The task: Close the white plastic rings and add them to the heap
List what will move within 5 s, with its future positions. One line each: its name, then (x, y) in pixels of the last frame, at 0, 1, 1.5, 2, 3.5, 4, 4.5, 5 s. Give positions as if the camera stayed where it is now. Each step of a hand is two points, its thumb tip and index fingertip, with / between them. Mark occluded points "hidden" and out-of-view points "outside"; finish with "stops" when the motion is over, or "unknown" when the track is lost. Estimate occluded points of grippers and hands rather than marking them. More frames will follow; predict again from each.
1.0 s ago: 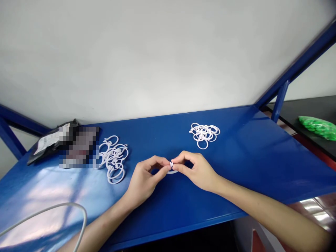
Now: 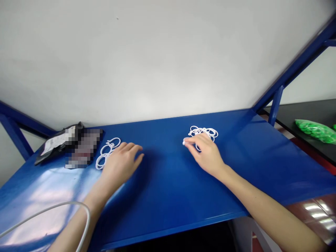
white plastic ring: hidden hidden (132, 158) (158, 169) (170, 164) (170, 165) (171, 168) (176, 152)
white plastic ring: hidden hidden hidden hidden (135, 154) (135, 154) (135, 154) (142, 151)
left hand: (143, 153)/(143, 151) (124, 163)/(128, 157) (133, 152)/(131, 153) (158, 163)/(160, 163) (167, 161)/(169, 162) (168, 163)/(168, 164) (169, 169)/(171, 169) (159, 156)/(157, 153)
right hand: (186, 144)/(184, 144) (187, 144)/(184, 142) (184, 147)/(181, 146) (167, 169)/(166, 161) (173, 160)/(172, 161) (171, 162)/(170, 163) (172, 168)/(173, 171) (177, 154)/(176, 156)

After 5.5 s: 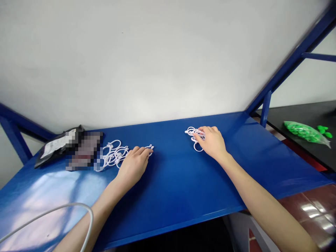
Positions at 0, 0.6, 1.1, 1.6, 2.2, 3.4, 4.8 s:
white plastic ring: (149, 150) (152, 153) (161, 155) (169, 160) (171, 167) (170, 163) hidden
left hand: (148, 155)/(153, 153) (153, 158)/(155, 155) (158, 159)/(157, 161) (164, 159)/(165, 160) (171, 165)/(167, 165) (170, 166)/(171, 166) (128, 144)/(127, 145)
right hand: (195, 133)/(198, 131) (201, 133)/(203, 131) (180, 149)/(179, 142) (171, 163)/(169, 159) (172, 162)/(172, 165) (170, 166)/(170, 167) (179, 153)/(177, 151)

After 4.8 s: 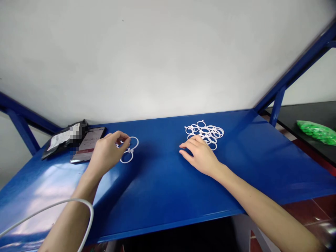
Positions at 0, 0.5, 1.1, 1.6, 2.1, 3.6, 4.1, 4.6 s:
white plastic ring: (132, 143) (172, 169) (172, 164) (171, 162) (171, 164) hidden hidden hidden
white plastic ring: (126, 156) (126, 156) (126, 156) (126, 156) (126, 156) (168, 164) (170, 164) (171, 165)
left hand: (129, 140)/(128, 141) (164, 157)/(165, 164) (168, 162)/(168, 162) (168, 161)/(170, 161) (170, 164)/(170, 165) (167, 164)/(168, 159) (168, 163)/(170, 164) (169, 167)/(171, 167)
right hand: (180, 150)/(178, 148) (171, 162)/(169, 165) (171, 162)/(170, 157) (171, 160)/(169, 161) (171, 163)/(170, 166) (171, 164)/(170, 164) (171, 163)/(172, 164) (172, 165)/(172, 167)

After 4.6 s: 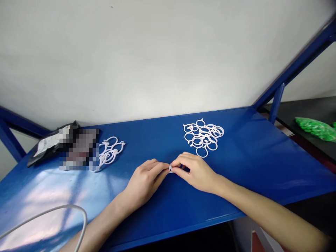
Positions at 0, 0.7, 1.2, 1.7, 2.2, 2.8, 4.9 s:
white plastic ring: (171, 169) (169, 168) (197, 135) hidden hidden hidden hidden
white plastic ring: (118, 148) (118, 148) (122, 150) (125, 153) (167, 171) (169, 166) hidden
white plastic ring: hidden hidden hidden hidden (102, 148) (102, 148) (139, 142)
left hand: (169, 171)/(171, 170) (168, 170)/(170, 172) (126, 146)/(124, 143) (130, 146)/(129, 147) (166, 162)/(167, 163) (167, 161)/(165, 164) (136, 143)/(138, 146)
right hand: (172, 168)/(171, 170) (171, 167)/(171, 171) (194, 134)/(194, 134) (182, 150)/(180, 149) (167, 171)/(167, 167) (172, 164)/(170, 162) (179, 154)/(175, 149)

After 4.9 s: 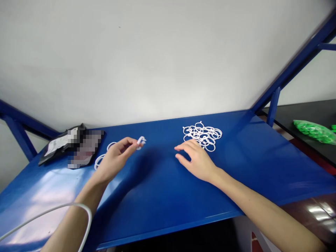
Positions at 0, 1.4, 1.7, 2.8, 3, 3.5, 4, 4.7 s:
white plastic ring: (141, 143) (169, 165) (168, 166) (197, 135) hidden hidden hidden hidden
white plastic ring: (112, 146) (112, 146) (112, 146) (120, 145) (140, 146) (163, 163) (167, 164) (170, 162)
left hand: (138, 144)/(139, 147) (167, 163)/(167, 164) (167, 165)/(169, 166) (123, 144)/(121, 145) (142, 149)/(142, 149) (167, 165)/(165, 167) (167, 167)/(167, 168) (169, 169)/(171, 170)
right hand: (178, 154)/(174, 150) (171, 161)/(170, 163) (170, 163)/(170, 168) (195, 134)/(193, 134) (186, 143)/(184, 142) (171, 167)/(169, 167) (171, 166)/(170, 168) (174, 168)/(169, 170)

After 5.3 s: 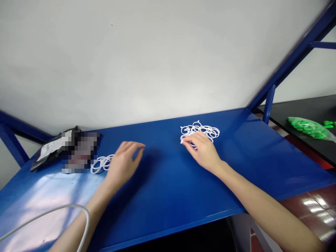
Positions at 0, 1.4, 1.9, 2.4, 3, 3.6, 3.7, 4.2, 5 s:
white plastic ring: hidden (132, 153) (166, 166) (167, 167) (186, 140) hidden hidden hidden hidden
white plastic ring: hidden hidden (122, 158) (122, 158) (125, 154) (128, 150) (134, 150) (166, 164) (165, 167)
left hand: (141, 149)/(144, 148) (135, 151)/(129, 153) (166, 167)/(163, 167) (166, 167)/(166, 169) (129, 150)/(136, 148) (128, 147)/(126, 147) (134, 148)/(132, 149) (161, 167)/(164, 167) (165, 168)/(166, 170)
right hand: (184, 142)/(182, 143) (174, 156)/(172, 153) (167, 165)/(165, 165) (168, 167)/(168, 170) (185, 141)/(182, 140) (182, 146)/(180, 146) (177, 153)/(175, 152) (168, 165)/(168, 165) (167, 168)/(168, 170)

